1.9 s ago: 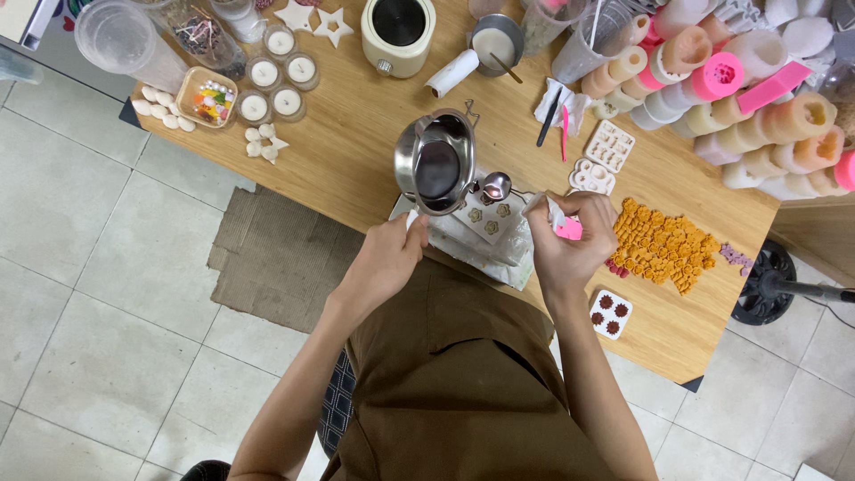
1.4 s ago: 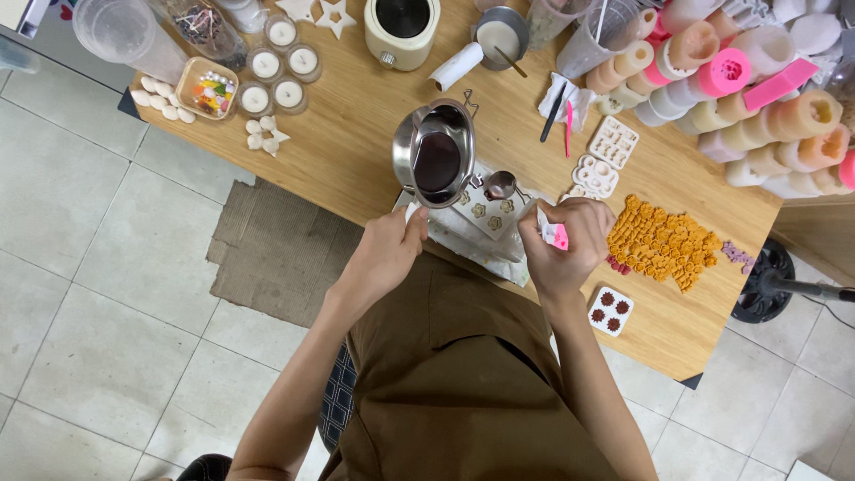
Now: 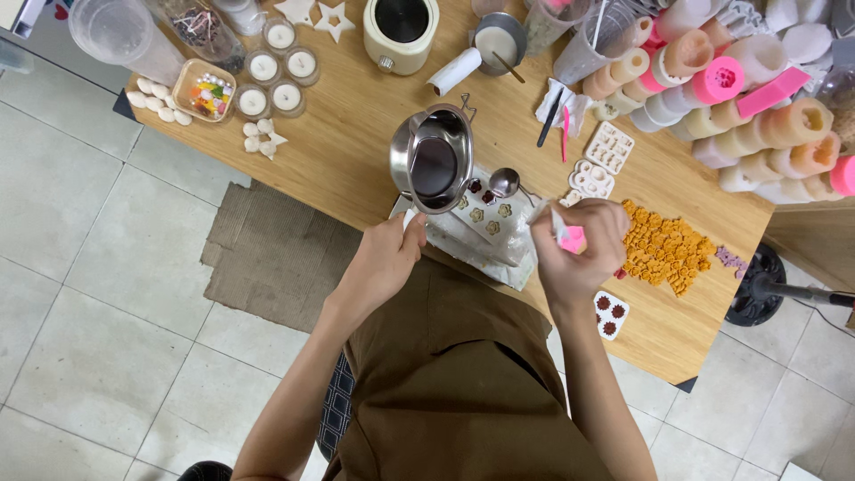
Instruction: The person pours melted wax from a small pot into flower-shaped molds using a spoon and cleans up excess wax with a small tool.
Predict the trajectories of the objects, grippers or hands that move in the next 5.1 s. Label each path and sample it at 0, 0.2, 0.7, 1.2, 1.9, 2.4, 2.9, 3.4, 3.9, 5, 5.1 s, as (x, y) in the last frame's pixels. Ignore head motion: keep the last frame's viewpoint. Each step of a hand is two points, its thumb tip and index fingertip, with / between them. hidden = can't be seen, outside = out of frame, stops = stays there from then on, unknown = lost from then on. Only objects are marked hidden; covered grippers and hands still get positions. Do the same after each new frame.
small steel melting pot: (432, 159) (445, 160) (489, 169) (499, 176) (494, 170) (480, 170) (454, 157) (454, 158) (454, 159) (501, 179) (502, 181)
small metal spoon: (505, 182) (507, 169) (503, 156) (509, 163) (509, 165) (509, 178) (518, 199) (522, 198) (520, 199) (515, 168) (516, 171)
crumpled white tissue: (550, 218) (562, 207) (543, 208) (555, 202) (563, 196) (570, 205) (566, 227) (549, 245) (529, 256) (549, 221) (551, 221)
left hand: (421, 216)/(415, 246) (434, 218)/(425, 246) (466, 230)/(455, 258) (476, 231)/(464, 257) (474, 227)/(461, 253) (462, 226)/(448, 254) (439, 213)/(432, 245) (440, 214)/(431, 246) (441, 213)/(430, 247) (477, 234)/(467, 248) (478, 235)/(465, 254)
right hand: (546, 211)/(558, 216) (556, 200)/(571, 205) (520, 192)/(535, 186) (540, 187)/(559, 189) (555, 187)/(570, 191) (560, 195)/(572, 203) (560, 223)/(574, 228) (541, 228)/(552, 233) (521, 243)/(528, 245) (530, 204)/(543, 201) (533, 203)/(547, 201)

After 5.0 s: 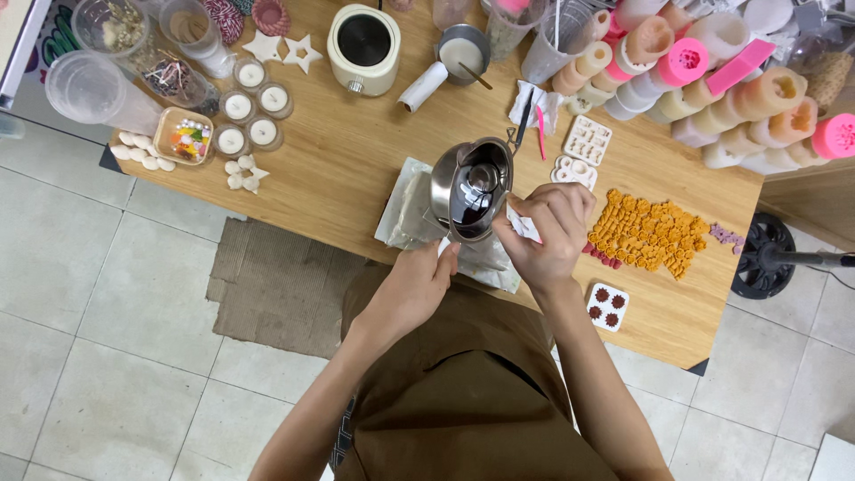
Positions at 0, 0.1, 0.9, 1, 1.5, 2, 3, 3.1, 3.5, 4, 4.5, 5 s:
small steel melting pot: (472, 188) (473, 189) (448, 184) (440, 185) (416, 177) (407, 172) (405, 184) (404, 185) (406, 186) (397, 183) (374, 180) (374, 182)
small metal spoon: (482, 176) (483, 179) (493, 189) (496, 199) (495, 209) (498, 209) (419, 168) (417, 173) (415, 181) (419, 189) (442, 202) (439, 206)
crumpled white tissue: (522, 223) (525, 223) (549, 215) (550, 226) (527, 248) (527, 257) (475, 204) (469, 208) (475, 206) (490, 194) (502, 233) (474, 257)
left hand: (455, 245)/(449, 259) (457, 245)/(448, 265) (436, 240)/(430, 268) (429, 240)/(421, 268) (409, 236)/(406, 269) (399, 235)/(401, 268) (397, 242)/(399, 276) (397, 243)/(399, 278) (399, 245)/(399, 276) (391, 240)/(393, 272) (374, 236)/(379, 266) (376, 238)/(380, 270)
right hand: (503, 209)/(514, 205) (505, 207)/(518, 204) (541, 210)/(554, 211) (541, 220)/(555, 223) (522, 237)/(533, 241) (521, 240)/(529, 245) (452, 192)/(465, 186) (446, 197)/(458, 189) (452, 194)/(464, 194) (474, 185)/(489, 191) (480, 216)/(494, 223) (461, 241)/(468, 243)

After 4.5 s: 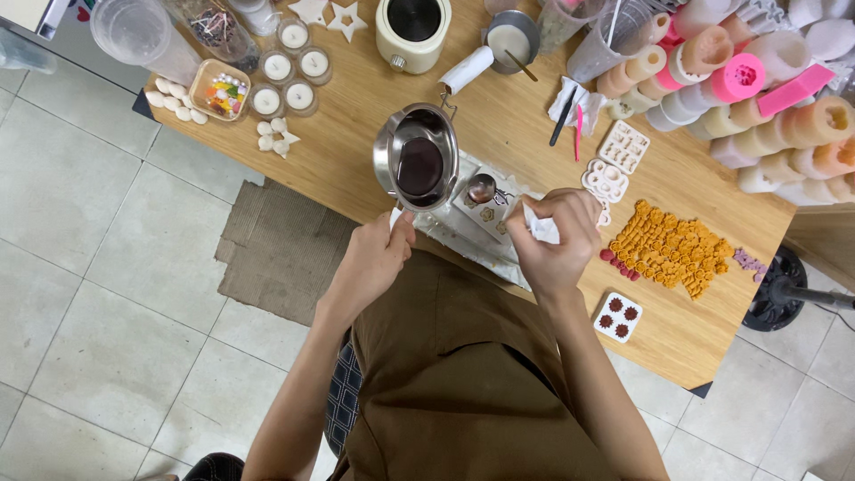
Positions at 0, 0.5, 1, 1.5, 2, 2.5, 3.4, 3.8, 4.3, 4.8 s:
small steel melting pot: (415, 156) (416, 158) (420, 159) (453, 168) (466, 173) (453, 167) (414, 150) (412, 149) (462, 149) (501, 151)
small metal spoon: (482, 187) (480, 191) (482, 183) (465, 150) (472, 161) (474, 166) (482, 187) (479, 188) (496, 146) (511, 147)
crumpled white tissue: (540, 226) (509, 246) (545, 231) (525, 192) (525, 197) (545, 183) (524, 235) (527, 235) (560, 168) (558, 179)
left hand: (408, 212)/(408, 244) (410, 215)/(408, 248) (412, 216)/(410, 249) (438, 227)/(430, 254) (448, 230)/(438, 260) (438, 226)/(430, 252) (408, 205)/(406, 240) (408, 205)/(406, 239) (447, 206)/(441, 234) (481, 209)/(467, 239)
right hand: (519, 206)/(534, 215) (496, 229)/(505, 231) (523, 210)/(535, 216) (502, 172)/(517, 174) (503, 181)/(515, 180) (532, 174)/(546, 181) (507, 211)/(517, 217) (507, 211)/(518, 218) (549, 161)/(564, 169) (544, 169)/(564, 173)

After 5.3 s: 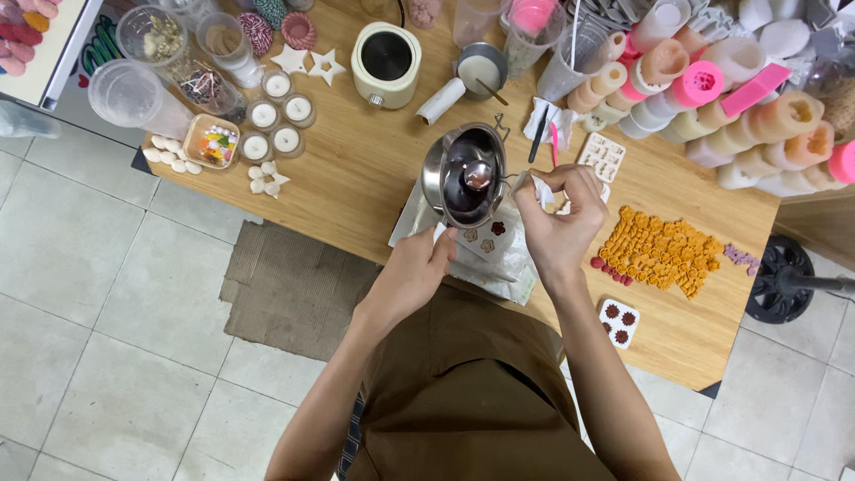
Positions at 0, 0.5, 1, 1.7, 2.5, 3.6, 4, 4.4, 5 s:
small steel melting pot: (464, 175) (432, 172) (412, 167) (420, 170) (462, 190) (434, 185) (415, 180) (418, 180) (474, 192)
small metal spoon: (477, 175) (478, 206) (480, 221) (480, 224) (473, 183) (480, 212) (477, 225) (477, 225) (495, 178)
crumpled white tissue: (538, 188) (542, 220) (529, 263) (527, 268) (521, 226) (543, 232) (528, 268) (532, 262) (544, 214)
left hand: (452, 229)/(445, 260) (424, 227)/(422, 257) (408, 222)/(409, 255) (414, 226)/(415, 260) (449, 247)/(439, 277) (424, 239)/(419, 272) (409, 233)/(409, 263) (412, 233)/(410, 265) (460, 247)/(452, 275)
right hand: (528, 183)/(544, 190) (530, 214)/(544, 220) (513, 242)/(521, 248) (511, 247)/(520, 256) (497, 211)/(514, 208) (531, 224)/(546, 229) (508, 249)/(518, 251) (516, 243)/(525, 249) (532, 201)/(547, 204)

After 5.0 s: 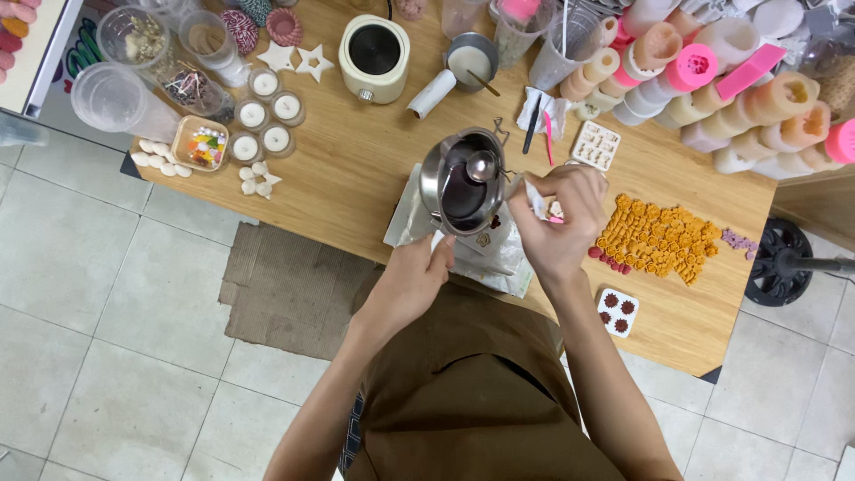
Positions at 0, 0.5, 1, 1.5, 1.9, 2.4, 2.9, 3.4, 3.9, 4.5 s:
small steel melting pot: (462, 180) (473, 179) (471, 184) (443, 174) (428, 171) (427, 170) (431, 175) (433, 175) (452, 185) (468, 187)
small metal spoon: (482, 166) (482, 172) (481, 178) (486, 208) (485, 229) (486, 232) (488, 231) (488, 235) (484, 189) (469, 181)
crumpled white tissue: (533, 199) (534, 205) (540, 199) (556, 224) (530, 261) (514, 281) (514, 283) (497, 294) (541, 228) (525, 226)
left hand: (450, 237)/(444, 267) (458, 238)/(449, 268) (458, 241)/(449, 270) (433, 233)/(427, 260) (421, 229)/(418, 263) (420, 230)/(417, 263) (424, 233)/(419, 268) (426, 233)/(421, 267) (439, 244)/(434, 277) (453, 247)/(447, 263)
right hand: (521, 186)/(536, 189) (518, 190)/(534, 194) (528, 189)/(543, 193) (542, 217)/(555, 223) (522, 247)/(536, 258) (507, 267)/(514, 269) (505, 271)/(511, 272) (494, 282)/(499, 290) (531, 219)/(545, 225) (499, 206)/(516, 204)

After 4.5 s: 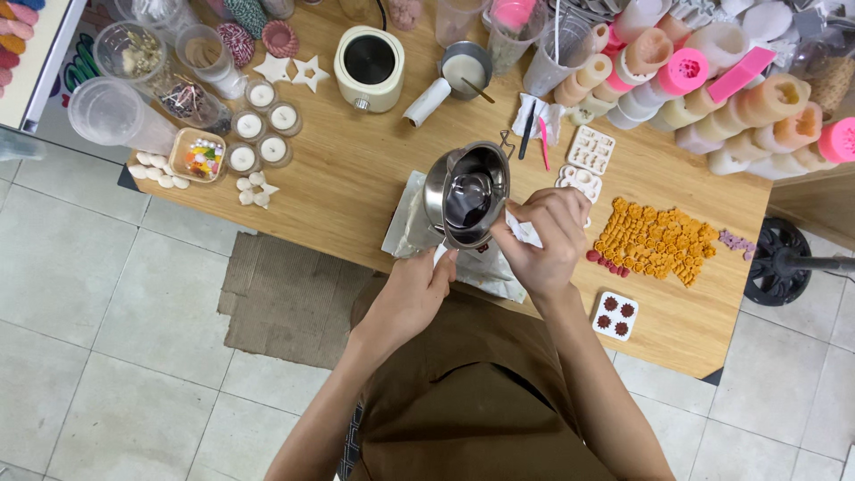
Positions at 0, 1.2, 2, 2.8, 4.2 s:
small steel melting pot: (466, 194) (431, 182) (432, 181) (430, 168) (358, 62)
small metal spoon: (468, 188) (489, 235) (493, 232) (432, 184) (373, 66)
crumpled white tissue: (524, 231) (527, 274) (543, 266) (472, 140) (535, 169)
left hand: (453, 253)/(447, 269) (424, 239)/(419, 272) (425, 238)/(421, 272) (393, 207)/(408, 249) (333, 99)/(363, 130)
right hand: (498, 212)/(514, 210) (520, 260)/(532, 266) (536, 253)/(546, 260) (476, 126)/(485, 119) (562, 188)/(570, 179)

